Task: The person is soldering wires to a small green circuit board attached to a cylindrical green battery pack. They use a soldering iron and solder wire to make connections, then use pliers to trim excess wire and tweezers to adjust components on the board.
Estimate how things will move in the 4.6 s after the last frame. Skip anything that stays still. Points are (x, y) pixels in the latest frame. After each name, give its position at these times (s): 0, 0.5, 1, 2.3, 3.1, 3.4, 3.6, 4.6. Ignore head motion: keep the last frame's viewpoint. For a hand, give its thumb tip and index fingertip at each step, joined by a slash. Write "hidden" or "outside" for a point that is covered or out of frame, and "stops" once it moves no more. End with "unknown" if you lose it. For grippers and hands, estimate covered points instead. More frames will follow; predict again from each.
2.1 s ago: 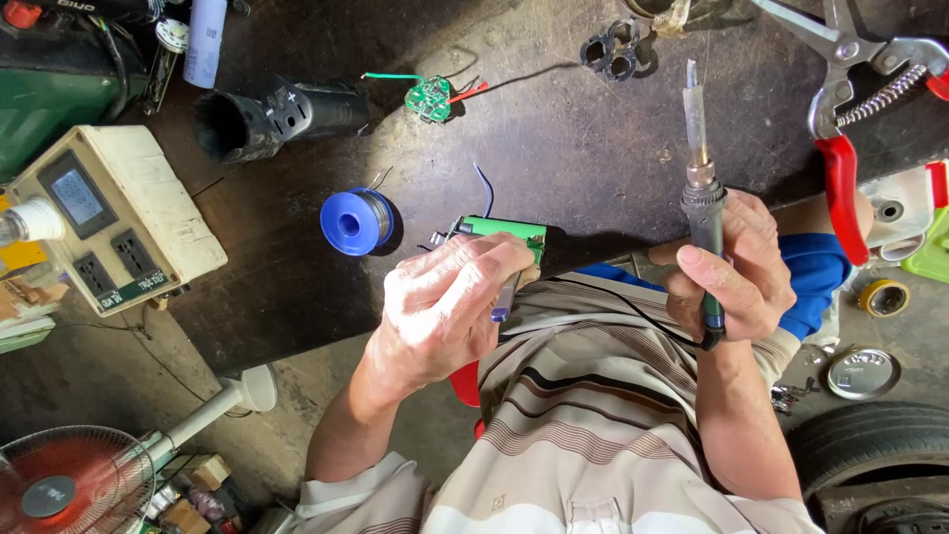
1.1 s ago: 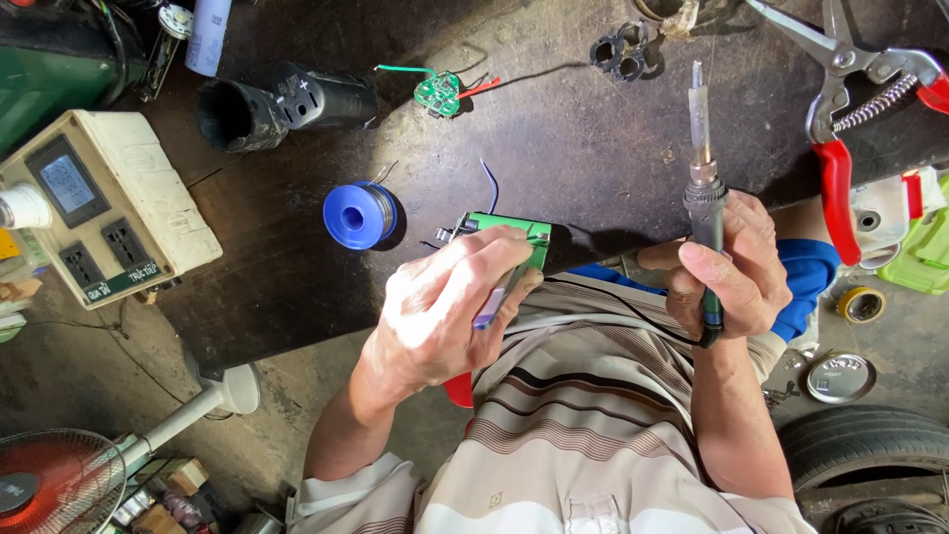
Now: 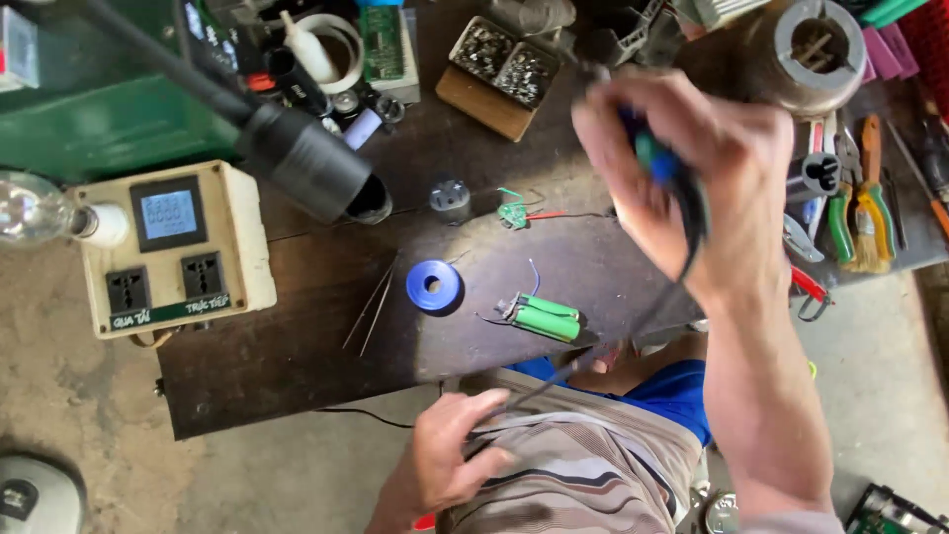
green battery pack with circuit board: (541, 316) (541, 316) (541, 316) (549, 296) (536, 299) (540, 302) (539, 299) (539, 329)
left hand: (504, 453)/(497, 401) (155, 357)/(143, 349) (223, 398)/(162, 366) (545, 319)/(550, 297) (536, 319)/(530, 295) (581, 328)/(549, 310) (563, 317)/(541, 304) (552, 349)/(499, 320)

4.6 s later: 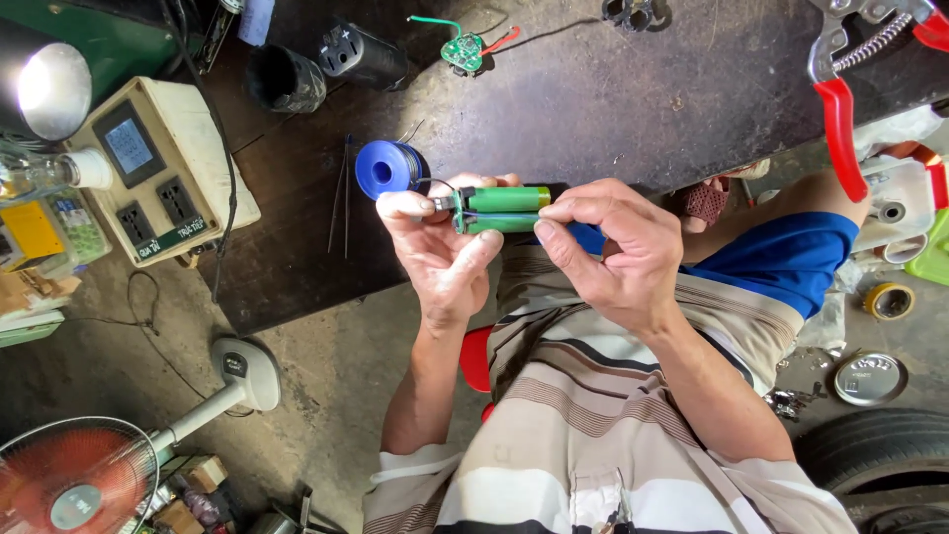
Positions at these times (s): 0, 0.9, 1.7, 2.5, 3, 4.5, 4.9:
green battery pack with circuit board: (497, 208) (478, 202) (476, 205) (519, 203) (524, 208) (530, 225) (525, 214)
left hand: (503, 232)/(426, 207) (462, 222)/(416, 190) (439, 216)/(436, 184) (462, 247)/(440, 205) (472, 254)/(443, 214) (496, 272)/(467, 211) (470, 250)/(463, 197)
right hand: (539, 220)/(548, 215) (507, 238)/(524, 188) (508, 255)/(521, 184) (567, 227)/(577, 158) (587, 224)/(604, 185) (576, 239)/(605, 201) (580, 222)/(590, 195)

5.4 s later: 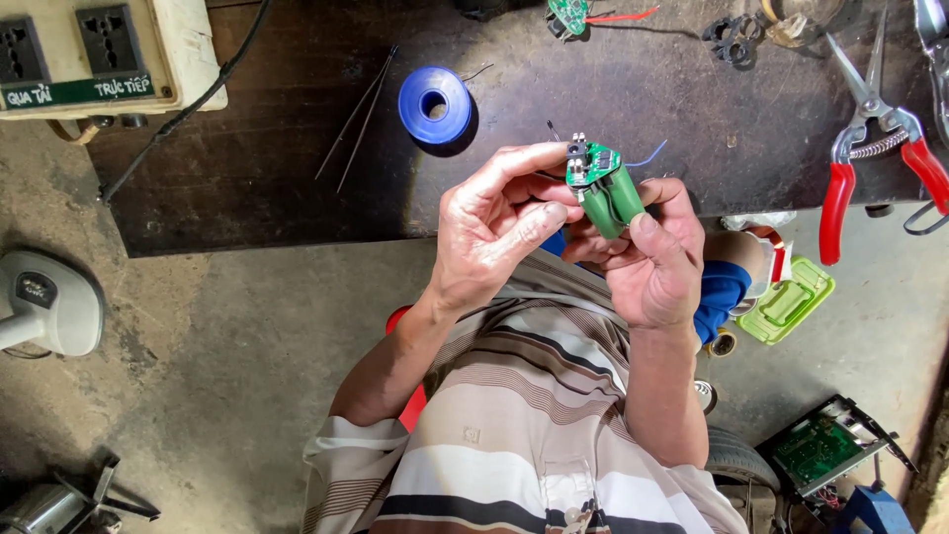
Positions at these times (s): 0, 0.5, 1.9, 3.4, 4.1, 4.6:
green battery pack with circuit board: (605, 187) (584, 198) (583, 192) (593, 172) (590, 168) (600, 169)
left hand: (560, 210)/(562, 151) (566, 238)/(544, 158) (554, 216)/(540, 151) (576, 201)/(546, 147) (566, 191)/(551, 170) (560, 183)/(558, 179)
right hand: (643, 220)/(643, 200) (604, 242)/(641, 224) (610, 237)/(659, 170) (618, 195)/(647, 142) (613, 181)/(626, 160) (616, 185)/(645, 150)

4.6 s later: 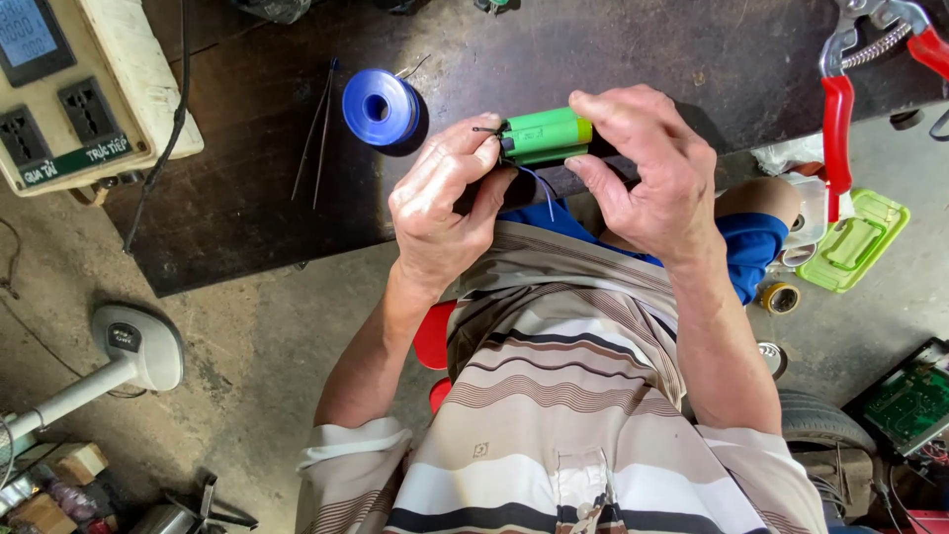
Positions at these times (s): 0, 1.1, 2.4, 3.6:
left hand: (504, 159)/(496, 155) (496, 162)/(494, 158) (546, 172)/(547, 166) (548, 123)/(550, 109)
right hand: (566, 149)/(582, 107) (527, 230)/(587, 129) (573, 155)/(594, 148) (569, 168)/(593, 97)

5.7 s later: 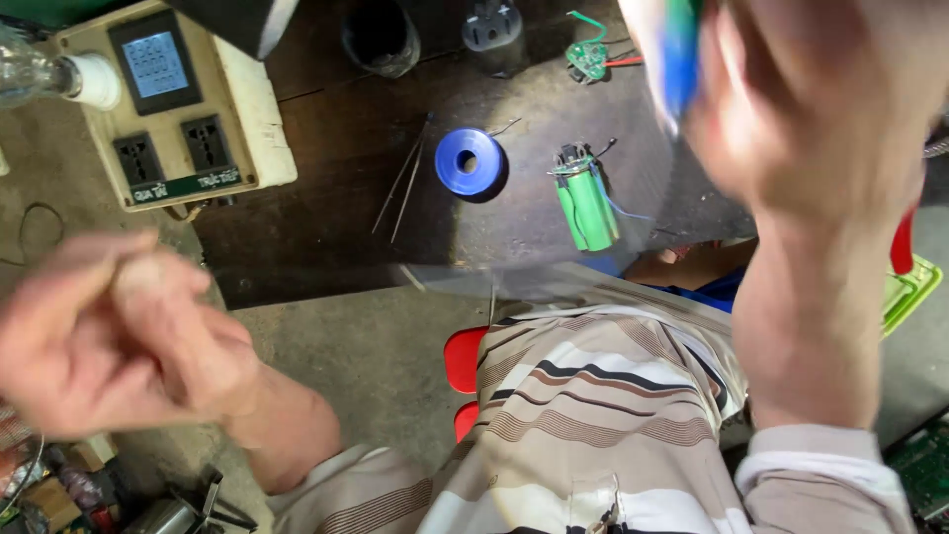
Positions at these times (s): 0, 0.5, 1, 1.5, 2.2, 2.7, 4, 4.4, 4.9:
blue-handled soldering iron: (679, 37) (816, 269) (759, 278) (722, 274) (712, 273) (714, 273) (785, 282) (828, 268) (796, 248)
metal tweezers with blue end: (406, 178) (406, 178) (406, 178) (406, 178) (406, 178) (406, 178) (406, 178) (420, 165) (531, 236)
blue spool of solder wire: (469, 162) (484, 163) (599, 306) (607, 296) (608, 293) (611, 292) (488, 196) stops
left hand: (132, 266)/(123, 261) (512, 170)/(489, 120) (639, 310)/(603, 279) (651, 298)/(600, 280) (652, 295)/(598, 280) (650, 293)/(595, 282) (398, 197)/(411, 175) (411, 194)/(404, 185) (593, 246)/(603, 225)
right hand: outside/(754, 78) (887, 330)/(841, 275) (771, 290)/(778, 273) (737, 280)/(739, 267) (714, 284)/(722, 268) (718, 283)/(725, 267) (808, 292)/(808, 283) (886, 289)/(846, 273) (850, 280)/(798, 261)

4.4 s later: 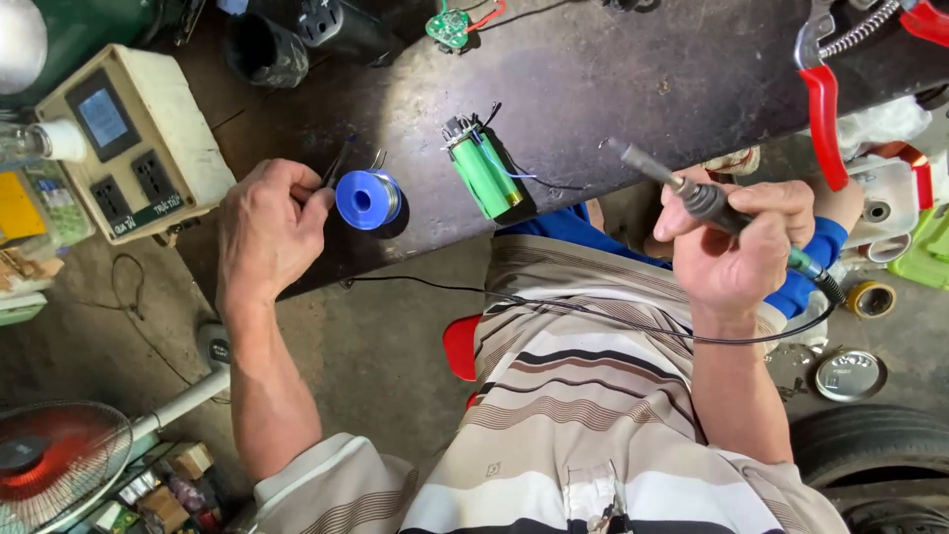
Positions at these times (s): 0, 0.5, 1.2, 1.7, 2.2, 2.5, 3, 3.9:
blue-handled soldering iron: (712, 206) (697, 190) (704, 188) (707, 190) (685, 229) (657, 242) (632, 242) (622, 235)
metal tweezers with blue end: (332, 169) (367, 219) (455, 153) (462, 157) (510, 220) (521, 230) (532, 242) (539, 247)
left hand: (324, 197)/(314, 190) (424, 219)/(428, 198) (492, 167)/(500, 155) (497, 167)/(505, 163) (503, 223)/(528, 208) (516, 199)/(537, 211) (518, 201)/(541, 219) (521, 202)/(545, 224)
right hand: (770, 219)/(735, 208) (759, 216)/(701, 204) (758, 221)/(715, 201) (767, 225)/(712, 205) (707, 242)/(708, 221) (663, 254)/(672, 237) (626, 238)/(639, 232) (611, 234)/(628, 230)

